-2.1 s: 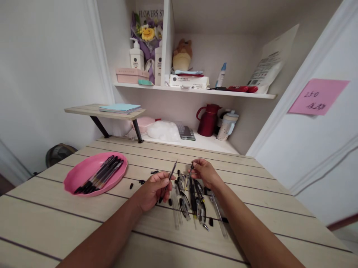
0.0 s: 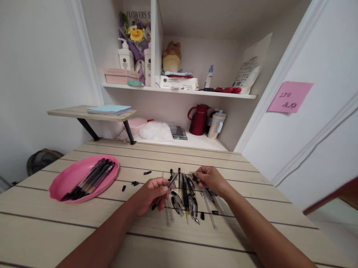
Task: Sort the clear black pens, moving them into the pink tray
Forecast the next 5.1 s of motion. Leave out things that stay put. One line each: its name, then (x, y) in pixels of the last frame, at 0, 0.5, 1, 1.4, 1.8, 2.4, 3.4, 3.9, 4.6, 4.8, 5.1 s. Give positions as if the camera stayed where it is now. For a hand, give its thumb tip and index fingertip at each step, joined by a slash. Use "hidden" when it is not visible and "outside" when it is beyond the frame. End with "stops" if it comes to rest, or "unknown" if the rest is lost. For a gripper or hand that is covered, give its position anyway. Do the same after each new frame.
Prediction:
clear black pen: (166, 190) (168, 192) (169, 193) (169, 191) (169, 190) (166, 187) (158, 183) (159, 183) (160, 184) stops
black pen grip section: (195, 179) (188, 171) (183, 176) (180, 179) (176, 185) (171, 173) (162, 170) (163, 170) (165, 172) stops
left hand: (168, 189)/(172, 189) (171, 193)/(174, 194) (171, 193)/(174, 194) (172, 190)/(173, 193) (173, 190)/(173, 191) (168, 183)/(170, 182) (161, 176)/(166, 176) (162, 176)/(166, 177) (163, 177)/(168, 178) (163, 177)/(168, 179) (164, 179)/(170, 180)
right hand: (195, 175)/(197, 179) (191, 169)/(190, 167) (185, 176)/(183, 172) (182, 178)/(181, 177) (177, 183)/(178, 185) (208, 174)/(209, 177) (213, 182)/(215, 188) (208, 184)/(208, 184) (203, 190)/(201, 191) stops

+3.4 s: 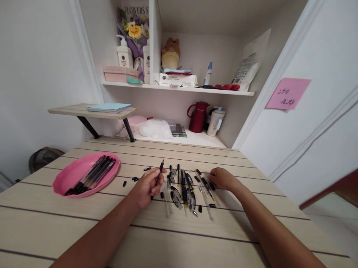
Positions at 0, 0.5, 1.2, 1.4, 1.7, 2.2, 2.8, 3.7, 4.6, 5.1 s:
clear black pen: (158, 179) (159, 178) (160, 179) (160, 180) (161, 181) (171, 189) (171, 191) (172, 192) (172, 189) (170, 189)
black pen grip section: (162, 166) (162, 166) (164, 168) (164, 168) (165, 169) (177, 181) (179, 185) (181, 188) (179, 183) (178, 184)
small silver pen tip: hidden hidden hidden hidden hidden (189, 174) (187, 180) (188, 185) (184, 179) (182, 178)
left hand: (160, 171)/(165, 171) (161, 172)/(166, 173) (162, 172)/(167, 173) (163, 173)/(168, 174) (164, 174)/(169, 176) (175, 184)/(180, 188) (177, 188)/(182, 192) (179, 192)/(185, 196) (177, 186)/(183, 191) (176, 185)/(182, 189)
right hand: (211, 178)/(213, 183) (206, 179)/(206, 179) (202, 185)/(199, 186) (203, 184)/(202, 186) (201, 184)/(200, 185) (190, 174)/(185, 172) (188, 183)/(181, 172) (192, 187)/(180, 171) (185, 182)/(182, 179) (183, 181)/(182, 177)

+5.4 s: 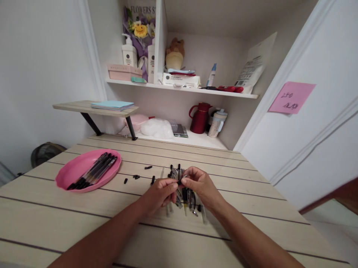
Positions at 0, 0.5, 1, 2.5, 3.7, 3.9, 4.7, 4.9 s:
clear black pen: (171, 188) (171, 187) (171, 186) (168, 193) (157, 170) (158, 171) (164, 177) (164, 178)
black pen grip section: (180, 183) (179, 182) (178, 180) (176, 179) (156, 158) (159, 159) (168, 167) (168, 166)
small silver pen tip: (184, 177) (183, 176) (183, 176) (179, 173) (156, 151) (159, 152) (170, 161) (171, 160)
left hand: (178, 184)/(182, 190) (177, 184)/(182, 190) (177, 183)/(181, 189) (176, 184)/(178, 186) (158, 166)/(162, 163) (159, 167)/(164, 164) (166, 173)/(170, 173) (167, 173)/(171, 174)
right hand: (183, 180)/(184, 176) (184, 179)/(183, 177) (182, 178)/(181, 176) (198, 172)/(197, 175) (186, 171)/(186, 173) (190, 171)/(191, 172) (192, 177)/(190, 176) (191, 166)/(189, 168)

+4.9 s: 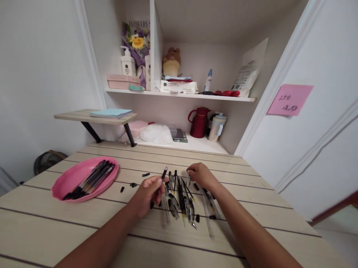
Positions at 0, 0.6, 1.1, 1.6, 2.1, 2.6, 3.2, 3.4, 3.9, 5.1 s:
clear black pen: (159, 186) (163, 190) (163, 191) (164, 190) (164, 189) (155, 181) (95, 166) (93, 176) hidden hidden
black pen grip section: (164, 173) (170, 179) (170, 180) hidden hidden hidden hidden hidden hidden hidden
small silver pen tip: (167, 167) (173, 173) hidden hidden hidden hidden hidden hidden hidden hidden
clear pen cap with black clip: (190, 179) (180, 165) (178, 171) (171, 178) (171, 180) (164, 167) (106, 155) (104, 165) hidden hidden
clear pen cap with black clip: (139, 199) (139, 199) (139, 199) (139, 199) (139, 199) (139, 199) (139, 199) (139, 199) (139, 199) (173, 186)
left hand: (162, 181)/(167, 182) (167, 184)/(172, 189) (168, 185)/(172, 187) (169, 188)/(171, 195) (169, 187)/(169, 196) (160, 180)/(159, 176) (105, 165)/(103, 170) (98, 172)/(95, 176) (141, 187)/(139, 188) (168, 188)/(166, 183)
right hand: (189, 172)/(187, 175) (184, 160)/(183, 159) (181, 163)/(180, 164) (174, 173)/(172, 173) (172, 174)/(170, 176) (177, 167)/(174, 163) (179, 167)/(177, 170) (180, 165)/(178, 168) (201, 166)/(199, 167) (217, 194)/(212, 195)

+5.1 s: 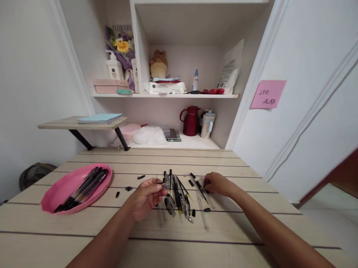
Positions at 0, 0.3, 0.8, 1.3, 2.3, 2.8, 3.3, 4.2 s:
clear pen cap with black clip: (164, 184) (165, 188) (156, 185) (151, 185) (144, 184) hidden hidden hidden
thin black ink refill: (184, 188) (184, 188) (184, 188) (184, 188) (180, 181) (180, 181) (180, 180) (175, 180)
clear pen barrel: (153, 189) (153, 189) (153, 189) (153, 189) (153, 189) (156, 185) (158, 182) (158, 180)
left hand: (163, 187)/(160, 183) (165, 191)/(162, 189) (156, 187)/(156, 182) (154, 187)/(153, 180) (146, 188)/(145, 180) (156, 189)/(154, 186) (155, 186)/(154, 186) (161, 181)/(162, 178)
right hand: (211, 189)/(206, 190) (208, 185)/(203, 184) (209, 186)/(205, 186) (190, 186)/(190, 187) (184, 185)/(183, 183) (184, 185)/(185, 183) (182, 186)/(184, 185) (174, 184)/(176, 184)

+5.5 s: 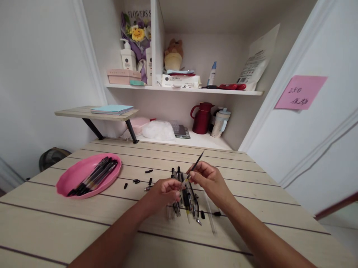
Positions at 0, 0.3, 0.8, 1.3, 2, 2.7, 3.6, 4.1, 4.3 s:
thin black ink refill: (193, 168) (183, 179) (151, 155) (146, 154) (158, 162) (166, 168) hidden hidden hidden
clear pen barrel: (178, 191) (178, 190) (151, 163) (146, 161) (155, 171) (161, 177) (160, 175) (157, 172) (148, 166)
black pen grip section: (149, 171) (149, 171) hidden hidden (167, 151) (168, 156) (164, 159) (159, 158) (147, 152)
left hand: (183, 195)/(184, 190) (182, 193)/(184, 189) (153, 166)/(156, 160) (148, 163)/(150, 157) (158, 172)/(160, 168) (165, 178)/(166, 175) (166, 175)/(165, 171) (161, 172)/(160, 167) (152, 166)/(152, 161)
right hand: (192, 171)/(192, 171) (193, 170)/(190, 168) (177, 176)/(176, 177) (154, 182)/(152, 183) (171, 151)/(170, 149) (171, 154)/(172, 151) (165, 161)/(164, 159) (162, 165)/(162, 164) (159, 172)/(159, 173)

